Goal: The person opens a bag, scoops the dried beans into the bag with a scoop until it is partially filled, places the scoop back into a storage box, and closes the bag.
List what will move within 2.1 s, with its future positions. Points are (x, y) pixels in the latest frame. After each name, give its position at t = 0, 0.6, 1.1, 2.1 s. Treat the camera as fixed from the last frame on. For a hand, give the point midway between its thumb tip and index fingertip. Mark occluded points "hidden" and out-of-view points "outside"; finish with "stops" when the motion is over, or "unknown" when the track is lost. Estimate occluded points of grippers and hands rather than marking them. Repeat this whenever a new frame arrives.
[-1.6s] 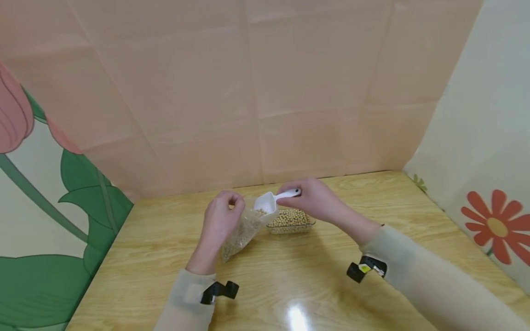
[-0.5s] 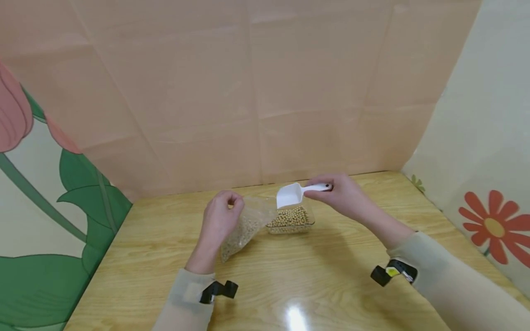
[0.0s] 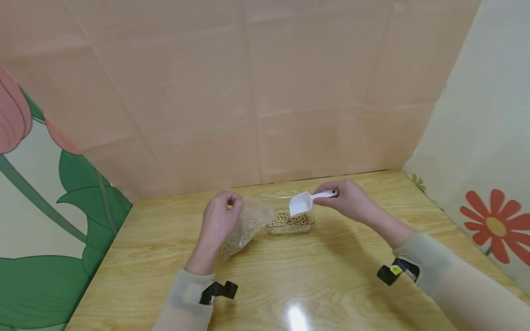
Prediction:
white plastic scoop: (305, 202) (307, 209) (303, 212) (290, 214)
right hand: (324, 199) (322, 204) (318, 208) (306, 213)

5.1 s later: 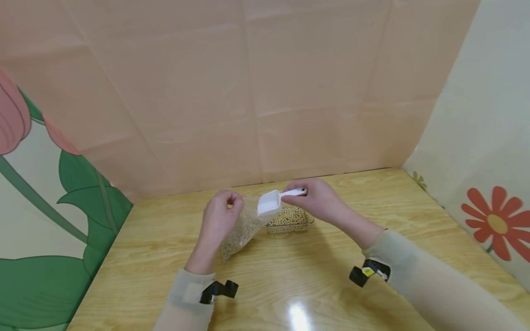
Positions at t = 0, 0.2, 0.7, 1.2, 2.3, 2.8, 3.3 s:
white plastic scoop: (273, 201) (273, 201) (274, 200) (289, 195) (305, 207) (299, 207) (292, 208)
right hand: (293, 198) (292, 197) (293, 196) (310, 194) (321, 202) (315, 202) (308, 204)

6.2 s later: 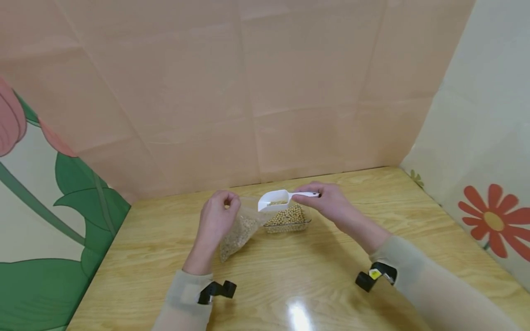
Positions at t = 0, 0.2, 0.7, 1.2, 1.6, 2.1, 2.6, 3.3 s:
white plastic scoop: (279, 200) (277, 201) (274, 199) (277, 197) (287, 194) (299, 201) (292, 211) (294, 211)
right hand: (303, 197) (299, 197) (293, 197) (297, 194) (310, 191) (321, 200) (312, 208) (314, 207)

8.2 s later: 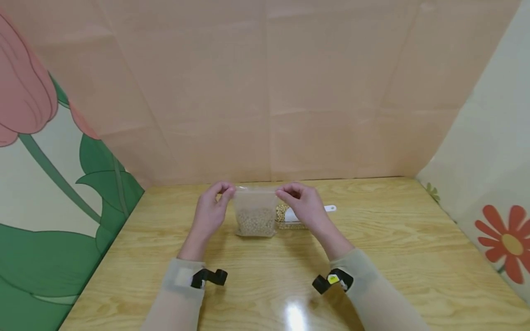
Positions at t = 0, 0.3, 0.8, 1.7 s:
right hand: (286, 193) (286, 193) (287, 192) (252, 190)

